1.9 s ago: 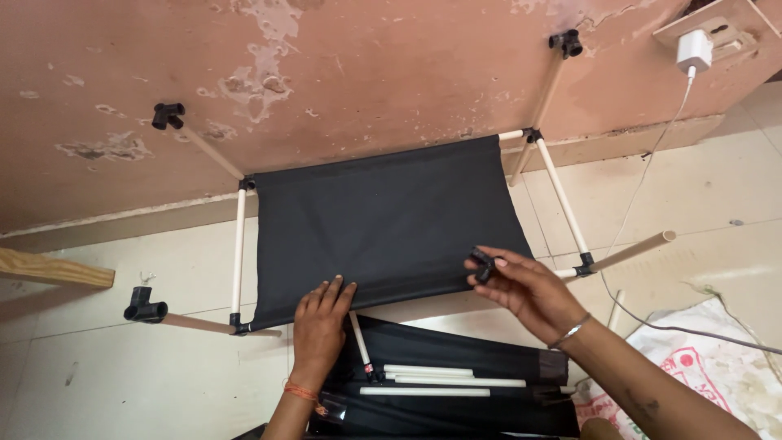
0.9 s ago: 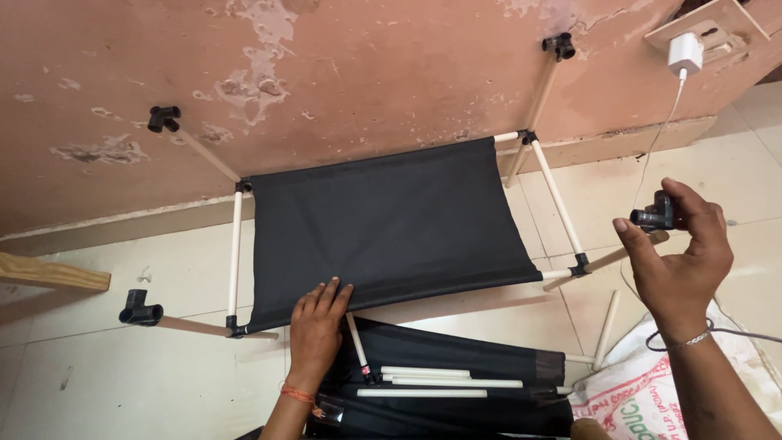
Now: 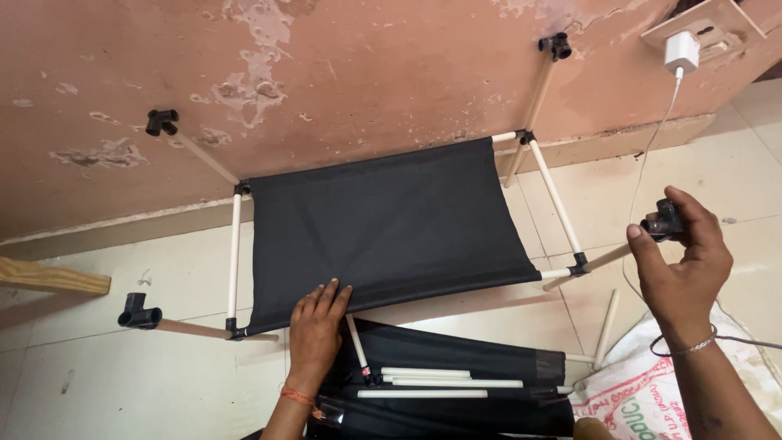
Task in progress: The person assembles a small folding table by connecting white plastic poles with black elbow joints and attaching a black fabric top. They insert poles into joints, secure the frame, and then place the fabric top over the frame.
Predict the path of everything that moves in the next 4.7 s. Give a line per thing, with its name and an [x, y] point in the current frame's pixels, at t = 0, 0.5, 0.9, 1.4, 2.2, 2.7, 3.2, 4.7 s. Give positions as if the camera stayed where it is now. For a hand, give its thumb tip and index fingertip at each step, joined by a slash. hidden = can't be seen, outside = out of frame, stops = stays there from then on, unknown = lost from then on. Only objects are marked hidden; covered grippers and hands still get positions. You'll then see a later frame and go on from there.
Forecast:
black plastic corner joint: [663, 221] [676, 219] [552, 311] hidden hidden [429, 318] [480, 279] [691, 212]
right hand: [637, 229]/[670, 202] [641, 220]/[682, 206] [666, 211]/[683, 209] [482, 329]/[474, 310] [423, 298]/[415, 282] [435, 333]/[422, 305] [476, 300]/[482, 256] [676, 226]/[710, 203]

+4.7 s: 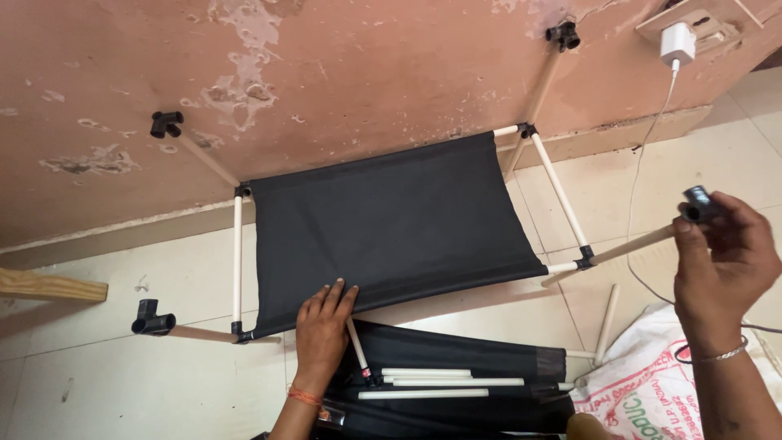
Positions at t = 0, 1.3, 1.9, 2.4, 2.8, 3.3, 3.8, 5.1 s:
black plastic corner joint: [699, 205] [671, 221] [669, 213] [668, 216] [665, 216] [672, 217] stops
left hand: [341, 310]/[353, 287] [332, 316]/[351, 286] [334, 314]/[352, 286] [334, 314]/[352, 286] [336, 315]/[352, 287] [339, 314]/[352, 287] [340, 315]/[352, 287] [412, 392]/[419, 376]
right hand: [683, 219]/[718, 195] [678, 239]/[688, 200] [648, 221]/[684, 215] [719, 215]/[643, 238] [689, 208]/[654, 242] [696, 207]/[661, 235] [679, 234]/[756, 195] [472, 394]/[459, 375]

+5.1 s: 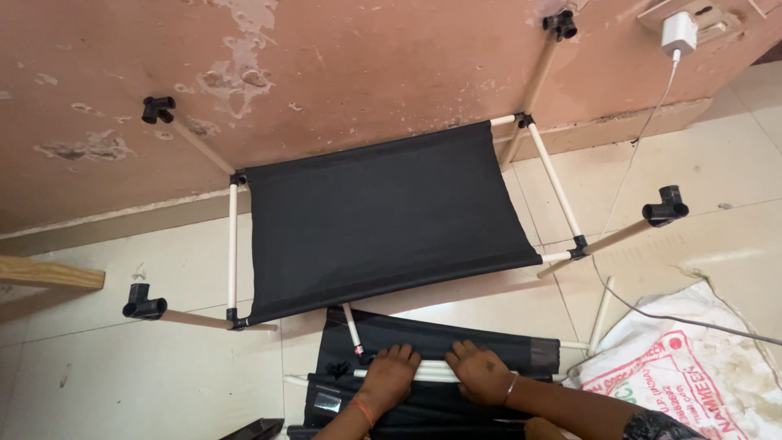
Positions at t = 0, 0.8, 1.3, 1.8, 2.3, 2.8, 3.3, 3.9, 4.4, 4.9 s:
white plastic pole: [422, 376] [420, 339] [393, 350] [439, 362] [447, 357] [443, 304] [443, 279] [445, 285] [444, 281] [429, 272]
white plastic pole: [446, 373] [440, 339] [461, 316] [462, 353] [462, 348] [455, 296] [456, 280] [458, 285] [458, 280] [497, 234]
left hand: [404, 382]/[411, 366] [403, 358]/[402, 352] [397, 329]/[407, 339] [444, 362]/[446, 360] [453, 366]/[453, 358] [450, 313]/[452, 301] [450, 289]/[451, 274] [452, 297]/[452, 280] [453, 309]/[453, 296] [439, 283]/[443, 285]
right hand: [463, 384]/[451, 365] [463, 338]/[463, 326] [488, 319]/[495, 340] [446, 388]/[437, 376] [448, 390]/[434, 378] [446, 336]/[430, 322] [443, 320]/[431, 314] [444, 323]/[431, 319] [446, 320]/[432, 310] [489, 280]/[484, 273]

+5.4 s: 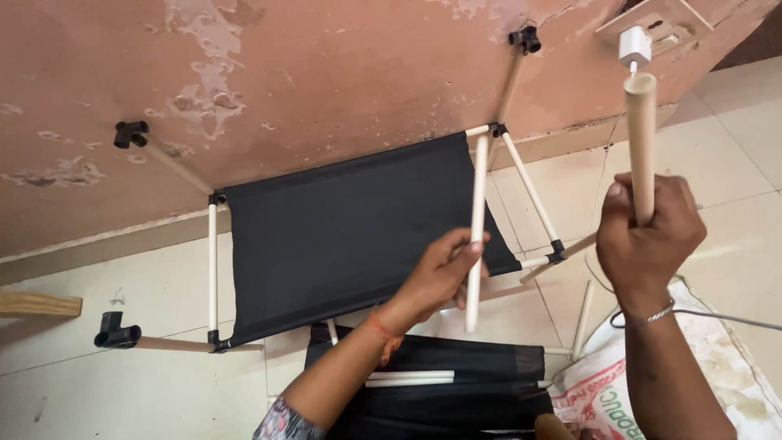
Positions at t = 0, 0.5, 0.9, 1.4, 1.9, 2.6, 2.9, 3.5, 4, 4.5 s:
black plastic corner joint: [625, 210] [625, 210] [625, 210] [629, 216] [629, 216] [628, 218] [618, 230] [606, 235] [610, 231] [607, 239]
white plastic pole: [477, 232] [530, 153] [540, 139] [554, 110] [571, 107] [568, 118] [577, 124] [577, 123] [581, 127] [572, 134]
white plastic pole: [643, 159] [726, 141] [697, 156] [749, 177] [752, 188] [751, 199] [657, 216] [648, 221] [653, 216] [647, 223]
left hand: [481, 243]/[490, 239] [541, 160]/[543, 164] [553, 144]/[554, 154] [580, 123]/[577, 121] [597, 115]/[590, 118] [592, 125]/[585, 131] [595, 135]/[593, 140] [598, 141]/[595, 147] [591, 142]/[588, 144] [507, 64]/[500, 39]
right hand: [621, 188]/[620, 190] [642, 171]/[639, 168] [634, 179]/[621, 190] [665, 186]/[634, 208] [668, 187]/[630, 207] [673, 187]/[637, 202] [630, 196]/[620, 172] [620, 199]/[598, 210] [614, 199]/[604, 179] [612, 217]/[598, 187]

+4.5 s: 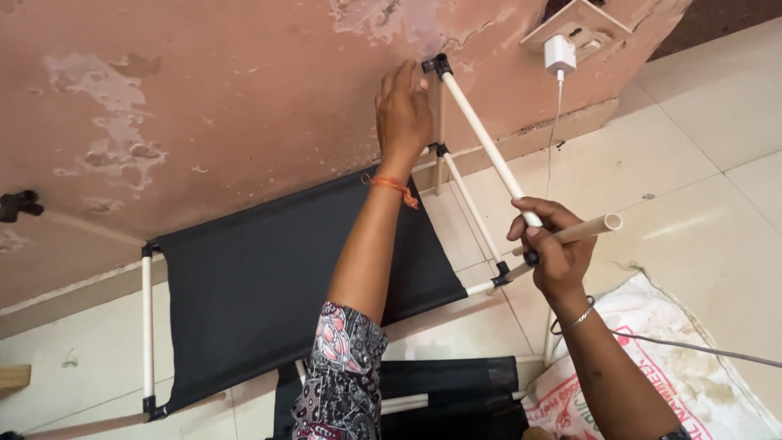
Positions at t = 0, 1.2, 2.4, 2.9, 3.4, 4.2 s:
black plastic corner joint: [532, 255] [532, 258] [538, 231] [510, 232] stops
white plastic pole: [491, 150] [490, 151] [480, 135] stops
white plastic pole: [567, 235] [569, 239] [581, 223] [488, 365] [381, 330] [234, 306]
left hand: [421, 86]/[411, 62] [426, 69]/[435, 52] [317, 239]/[310, 206] [282, 373]/[281, 347] [352, 429]/[364, 404] [117, 424]/[116, 413]
right hand: [535, 232]/[518, 203] [534, 233]/[520, 202] [560, 199]/[556, 189] [445, 337]/[436, 308] [358, 315]/[345, 317] [245, 332]/[237, 329]

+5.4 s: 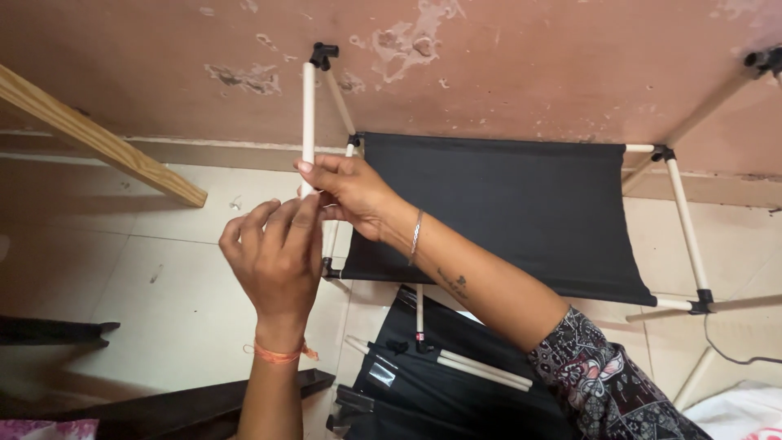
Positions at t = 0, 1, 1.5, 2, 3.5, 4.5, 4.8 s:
white plastic pole: [308, 137] [287, 126] [294, 128] [286, 134] [294, 133] [300, 128] [305, 129]
left hand: [318, 211]/[311, 193] [278, 200]/[267, 184] [278, 206]/[267, 190] [272, 208]/[259, 193] [280, 209]/[271, 191] [308, 218]/[268, 198] [304, 219]/[278, 200]
right hand: [307, 165]/[300, 173] [332, 72]/[330, 32] [337, 52]/[336, 42] [342, 52]/[339, 44] [352, 55]/[349, 46] [294, 139]/[283, 148] [299, 142]/[291, 150]

